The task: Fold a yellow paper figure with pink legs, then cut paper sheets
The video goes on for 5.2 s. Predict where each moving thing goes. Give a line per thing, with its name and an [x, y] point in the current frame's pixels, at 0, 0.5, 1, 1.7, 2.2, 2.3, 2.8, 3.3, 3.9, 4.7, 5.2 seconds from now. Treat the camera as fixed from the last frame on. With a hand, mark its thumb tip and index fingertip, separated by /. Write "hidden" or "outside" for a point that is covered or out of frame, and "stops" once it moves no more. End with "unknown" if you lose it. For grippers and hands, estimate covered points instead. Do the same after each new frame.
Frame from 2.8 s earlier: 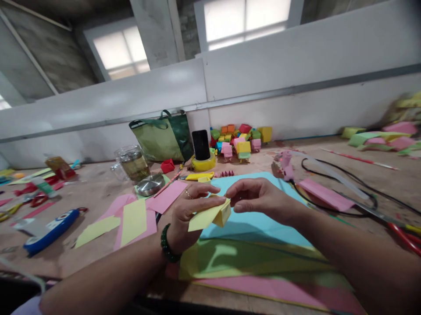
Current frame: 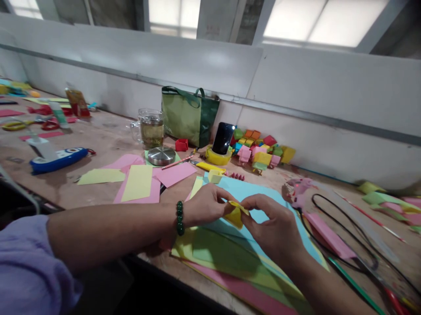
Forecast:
yellow folded paper box: [236, 214] [238, 221] [236, 220] [236, 215] [238, 218] [239, 217] [242, 215] [243, 209] [236, 204] [243, 199] [245, 195]
left hand: [245, 208]/[241, 209] [231, 211]/[243, 213] [232, 212]/[246, 193] [236, 186]/[240, 183] [246, 197]/[249, 193] [248, 205]/[248, 192] [254, 218]/[253, 193] [252, 235]/[258, 199] [241, 224]/[250, 197] [244, 210]/[245, 189] [246, 209]/[252, 192]
right hand: [246, 212]/[242, 211] [240, 210]/[242, 214] [239, 212]/[238, 215] [245, 207]/[242, 209] [248, 208]/[241, 207] [249, 209]/[241, 205] [252, 208]/[240, 206] [253, 208]/[240, 197] [246, 206]/[241, 196] [254, 201]/[259, 177] [252, 206]/[247, 209]

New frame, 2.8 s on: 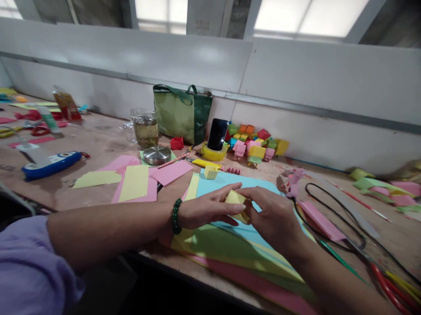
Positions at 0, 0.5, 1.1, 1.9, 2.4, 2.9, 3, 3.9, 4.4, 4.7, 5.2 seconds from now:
yellow folded paper box: [237, 206] [238, 201] [231, 196] [237, 191] [238, 187] [235, 192] [235, 192] [235, 188] [233, 189] [232, 192] [232, 200]
left hand: [247, 207]/[246, 184] [245, 223]/[251, 190] [235, 214]/[244, 188] [238, 200]/[238, 182] [239, 199]/[245, 183] [235, 205]/[243, 185] [235, 206]/[240, 183] [240, 205]/[241, 188] [243, 207]/[244, 181] [236, 206]/[239, 174] [232, 213]/[241, 176]
right hand: [245, 199]/[235, 197] [247, 199]/[234, 190] [240, 197]/[235, 188] [247, 192]/[251, 169] [245, 196]/[241, 199] [243, 205]/[241, 208] [243, 204]/[242, 206] [242, 205]/[235, 203] [235, 200]/[233, 203] [235, 198]/[235, 205] [230, 201]/[241, 212]

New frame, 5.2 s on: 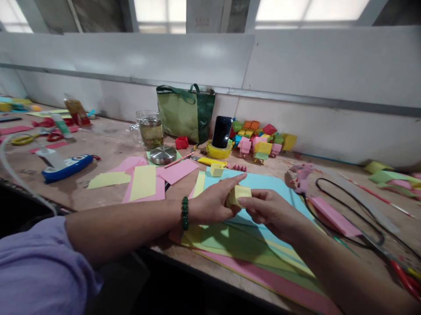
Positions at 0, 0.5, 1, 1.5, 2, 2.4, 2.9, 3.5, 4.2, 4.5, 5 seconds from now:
yellow folded paper box: [239, 197] [238, 194] [238, 194] [232, 194] [236, 187] [243, 185] [237, 189] [236, 184] [233, 187] [238, 195] [242, 182]
left hand: [240, 210]/[248, 173] [244, 212]/[240, 173] [248, 209]/[240, 177] [246, 209]/[239, 178] [245, 205]/[239, 173] [244, 184]/[246, 171] [248, 186]/[251, 176] [238, 175]/[247, 176] [245, 206]/[241, 183] [238, 211]/[245, 186] [247, 209]/[246, 171]
right hand: [238, 198]/[249, 209] [236, 202]/[237, 204] [235, 200]/[236, 200] [235, 194]/[235, 193] [239, 194]/[245, 180] [244, 187]/[251, 171] [239, 199]/[244, 173] [248, 195]/[243, 196] [246, 198]/[240, 202] [239, 194]/[248, 208] [240, 189]/[241, 196]

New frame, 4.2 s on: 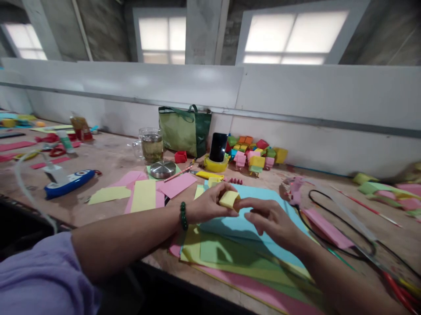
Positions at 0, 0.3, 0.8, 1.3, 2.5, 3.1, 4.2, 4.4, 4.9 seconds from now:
yellow folded paper box: [229, 200] [234, 209] [237, 196] [235, 201] [234, 199] [235, 202] [230, 213] [230, 211] [228, 215]
left hand: [241, 219]/[237, 197] [235, 224]/[240, 200] [243, 222]/[241, 185] [242, 216]/[240, 204] [243, 209]/[241, 195] [243, 215]/[241, 199] [230, 226]/[237, 205] [227, 224]/[235, 212] [227, 228]/[235, 206]
right hand: [241, 211]/[236, 215] [235, 208]/[244, 221] [236, 202]/[238, 209] [236, 209]/[234, 215] [242, 207]/[237, 210] [240, 206]/[238, 212] [237, 219]/[233, 223] [237, 221]/[230, 217] [239, 221]/[228, 218]

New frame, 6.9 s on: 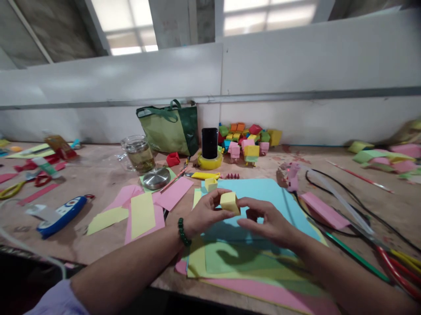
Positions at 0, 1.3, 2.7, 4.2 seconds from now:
yellow folded paper box: [230, 204] [247, 191] stops
narrow pink paper sheet: [174, 192] [179, 184] [248, 242] [244, 243]
left hand: [238, 214]/[233, 195] [169, 196]/[171, 198] [244, 262]/[247, 269] [239, 263]/[236, 273]
right hand: [236, 218]/[235, 213] [251, 207]/[245, 205] [275, 268]/[264, 261] [261, 255]/[268, 269]

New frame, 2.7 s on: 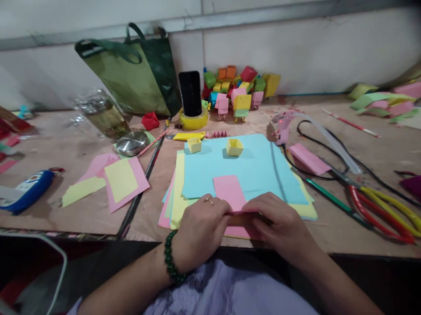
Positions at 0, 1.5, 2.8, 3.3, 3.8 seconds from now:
narrow pink paper sheet: [230, 195] [226, 196] hidden hidden [296, 180]
wide pink paper sheet: [132, 186] [132, 186] [132, 186] [119, 167] [214, 198]
rectangular yellow paper strip: [121, 179] [121, 179] [121, 179] [110, 170] [106, 189]
left hand: [225, 212]/[228, 217] [221, 213]/[219, 221] [139, 193]/[148, 179] [122, 179]/[128, 176] [231, 223]/[236, 224]
right hand: [254, 213]/[244, 209] [243, 204]/[248, 215] unknown

